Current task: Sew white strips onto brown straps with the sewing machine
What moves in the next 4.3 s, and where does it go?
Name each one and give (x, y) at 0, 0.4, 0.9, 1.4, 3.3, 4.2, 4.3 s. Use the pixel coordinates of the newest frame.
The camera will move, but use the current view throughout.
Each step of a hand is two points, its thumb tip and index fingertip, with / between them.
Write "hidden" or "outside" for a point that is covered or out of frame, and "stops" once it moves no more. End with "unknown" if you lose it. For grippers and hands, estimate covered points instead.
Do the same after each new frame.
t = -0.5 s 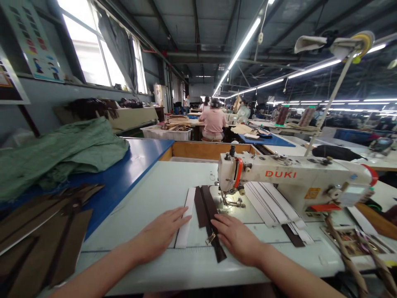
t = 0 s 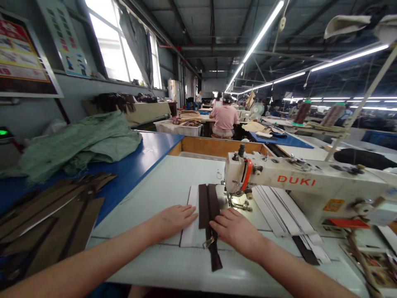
brown strap with zipper: (209, 217) (207, 216) (209, 216) (212, 215) (207, 236) (213, 246) (217, 250)
white strip: (190, 217) (188, 217) (191, 204) (192, 201) (190, 215) (206, 242) (212, 243)
left hand: (184, 218)/(196, 218) (185, 220)/(195, 221) (197, 217)/(207, 208) (207, 220)/(213, 211) (184, 234)/(192, 225) (202, 228)/(216, 215) (210, 234)/(222, 223)
right hand: (215, 234)/(210, 226) (212, 235)/(211, 234) (208, 248)/(210, 242) (217, 236)/(215, 241) (206, 253)/(207, 227) (205, 251)/(209, 220) (207, 252)/(210, 222)

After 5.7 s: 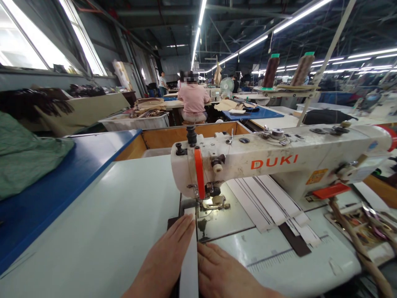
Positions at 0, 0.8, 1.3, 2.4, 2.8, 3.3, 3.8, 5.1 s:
brown strap with zipper: (174, 225) (173, 224) (173, 224) outside outside outside (189, 284) (185, 257)
white strip: (190, 257) (190, 254) (190, 254) (190, 286) (191, 284) (195, 274) (200, 257) (203, 260)
left hand: (178, 244)/(195, 226) (177, 244)/(196, 226) (177, 243)/(197, 223) (182, 238)/(197, 222) (182, 239)/(198, 223) (184, 245)/(199, 228) (192, 231)/(206, 216) outside
right hand: (191, 290)/(181, 270) (191, 286)/(183, 270) (193, 281)/(182, 271) outside/(199, 283) (194, 264)/(199, 261) (196, 264)/(203, 265) (202, 247)/(206, 248) outside

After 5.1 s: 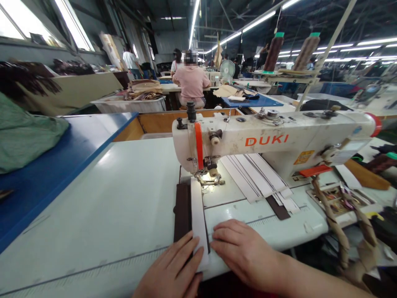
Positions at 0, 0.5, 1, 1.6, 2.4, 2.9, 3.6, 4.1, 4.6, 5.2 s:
brown strap with zipper: (184, 219) (183, 221) (183, 222) (183, 222) (183, 224) (182, 223) (183, 194) (183, 177) (174, 188) (152, 240)
white strip: (198, 222) (198, 221) (198, 222) (199, 221) (198, 221) (198, 220) (196, 195) (197, 184) (184, 180) (151, 213)
left hand: (195, 277)/(205, 256) (190, 277)/(206, 265) stops
right hand: (221, 256)/(210, 253) (222, 262)/(210, 257) (222, 264)/(211, 258) (224, 258)/(211, 254) (216, 267)/(210, 261) (212, 261)/(210, 259) (207, 214)/(205, 214) (204, 198)/(200, 192) (207, 198)/(204, 198) (209, 202)/(208, 205)

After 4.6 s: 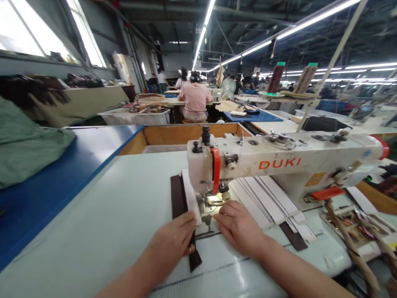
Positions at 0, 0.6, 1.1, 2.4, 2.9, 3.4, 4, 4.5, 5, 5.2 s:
brown strap with zipper: (180, 207) (156, 272) outside (177, 237) (178, 254) (174, 255) (182, 269) (182, 245) (190, 278) (201, 281)
white strip: (191, 199) (158, 239) outside (161, 237) (157, 266) (153, 260) (154, 281) (156, 266) (166, 272) (173, 269)
white strip: hidden hidden hidden (256, 191) (271, 219) (202, 295) (169, 267) (172, 263) (178, 273) (189, 273)
left hand: (185, 233)/(199, 226) (165, 265)/(181, 253) (143, 242)/(147, 230) (158, 197)/(159, 193) (146, 247)/(155, 225) outside (169, 247)/(181, 230) (166, 247)/(180, 224) (173, 255)/(190, 227) (180, 254)/(201, 230)
right hand: (217, 221)/(213, 221) (220, 226)/(218, 229) (183, 260)/(173, 260) (241, 199)/(247, 193) (302, 232)/(298, 235) (196, 281)/(201, 248) outside/(172, 246) outside/(183, 292) (186, 272)/(185, 252) (196, 276)/(190, 254)

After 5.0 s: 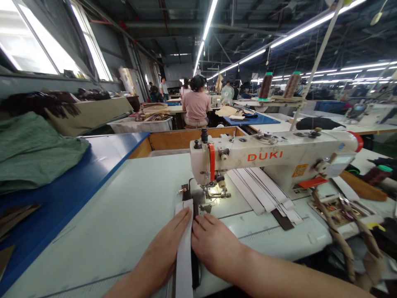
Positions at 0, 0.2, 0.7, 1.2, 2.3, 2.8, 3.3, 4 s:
brown strap with zipper: (194, 252) (204, 255) (204, 244) (203, 238) (190, 197) stops
white strip: (175, 248) (181, 246) (182, 211) (183, 207) (183, 206) (183, 204) (183, 202) (183, 206)
white strip: (185, 250) (194, 250) (196, 244) (196, 238) (195, 236) (196, 230) (197, 224) (196, 235)
left hand: (180, 238)/(194, 214) (186, 236)/(203, 217) (189, 231)/(201, 217) (190, 227)/(202, 212) (189, 227)/(199, 213) unknown
right hand: (191, 248)/(190, 234) (199, 252)/(194, 236) (197, 259)/(193, 235) (196, 254)/(193, 232) (198, 250)/(187, 237) unknown

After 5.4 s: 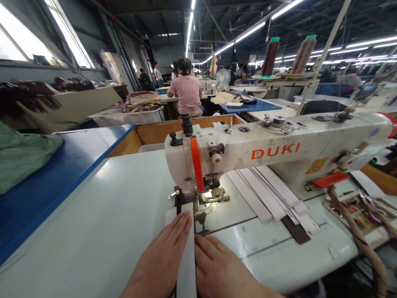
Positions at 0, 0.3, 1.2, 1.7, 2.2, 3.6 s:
brown strap with zipper: (180, 201) (180, 202) (178, 280) (179, 281) (179, 281) (191, 259)
white strip: (170, 217) (170, 218) outside outside outside (183, 275)
white strip: (187, 257) (187, 257) (190, 268) (192, 279) (190, 275) (201, 251)
left hand: (179, 244)/(192, 223) (178, 245)/(192, 223) (183, 242)/(196, 221) (179, 243)/(196, 221) (182, 241)/(197, 222) (195, 222)/(205, 209)
right hand: (183, 283)/(181, 258) (182, 283)/(181, 257) (193, 277)/(187, 263) (196, 264)/(194, 260) (190, 253)/(193, 252) (199, 232)/(204, 235)

